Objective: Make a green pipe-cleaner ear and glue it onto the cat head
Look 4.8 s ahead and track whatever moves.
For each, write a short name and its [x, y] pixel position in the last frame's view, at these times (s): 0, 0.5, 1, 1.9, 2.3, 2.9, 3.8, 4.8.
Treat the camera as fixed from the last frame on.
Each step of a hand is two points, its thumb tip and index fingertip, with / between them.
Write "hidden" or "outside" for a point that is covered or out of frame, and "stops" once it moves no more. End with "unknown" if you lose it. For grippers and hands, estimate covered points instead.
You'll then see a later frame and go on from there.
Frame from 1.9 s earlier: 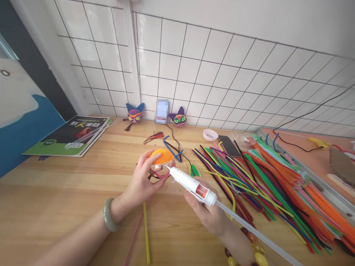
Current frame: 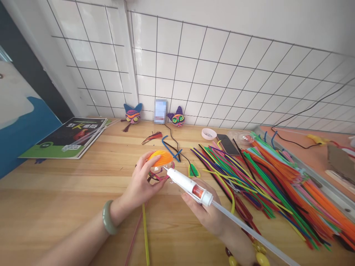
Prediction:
white hot glue gun: [190, 188] [192, 188] [194, 188] [196, 186] [197, 185] [199, 184] [198, 188] [196, 188]
right hand: [185, 194]/[189, 198] [186, 193]/[190, 198] [188, 192]/[189, 195] [190, 191]/[192, 195] [191, 190]/[188, 187] [192, 189]/[192, 192] [191, 192]/[192, 195] [189, 193]/[191, 197]

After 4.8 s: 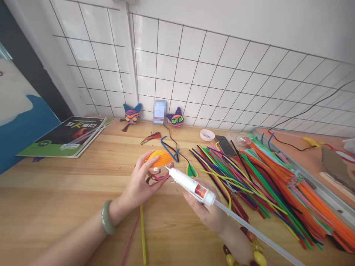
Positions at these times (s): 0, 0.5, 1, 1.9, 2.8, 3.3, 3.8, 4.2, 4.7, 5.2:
white hot glue gun: [193, 188] [197, 185] [186, 193] [181, 204] stops
round pipe-cleaner cat head with pink-rimmed eyes: [158, 167] [158, 165] [145, 154] [154, 161] [165, 177] stops
green pipe-cleaner ear with yellow edge: [191, 171] [191, 171] [191, 171] [190, 171] [176, 158] stops
left hand: [164, 176]/[161, 157] [163, 176]/[159, 156] [153, 162]/[138, 144] [161, 172]/[151, 148] [169, 190]/[164, 159] [168, 191]/[167, 163] [167, 192]/[167, 167] stops
right hand: [187, 193]/[188, 196] [190, 190]/[190, 193] [185, 196]/[185, 191] [190, 176]/[190, 174] [180, 160]/[179, 165] [181, 160]/[183, 168] [180, 162]/[182, 170] stops

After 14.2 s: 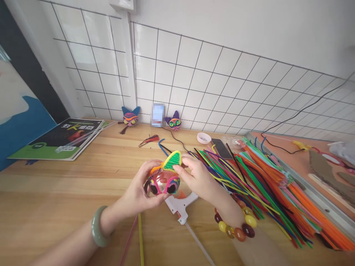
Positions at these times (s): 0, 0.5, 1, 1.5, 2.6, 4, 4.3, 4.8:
right hand: [176, 166]/[180, 174] [177, 166]/[179, 173] [176, 166]/[176, 171] stops

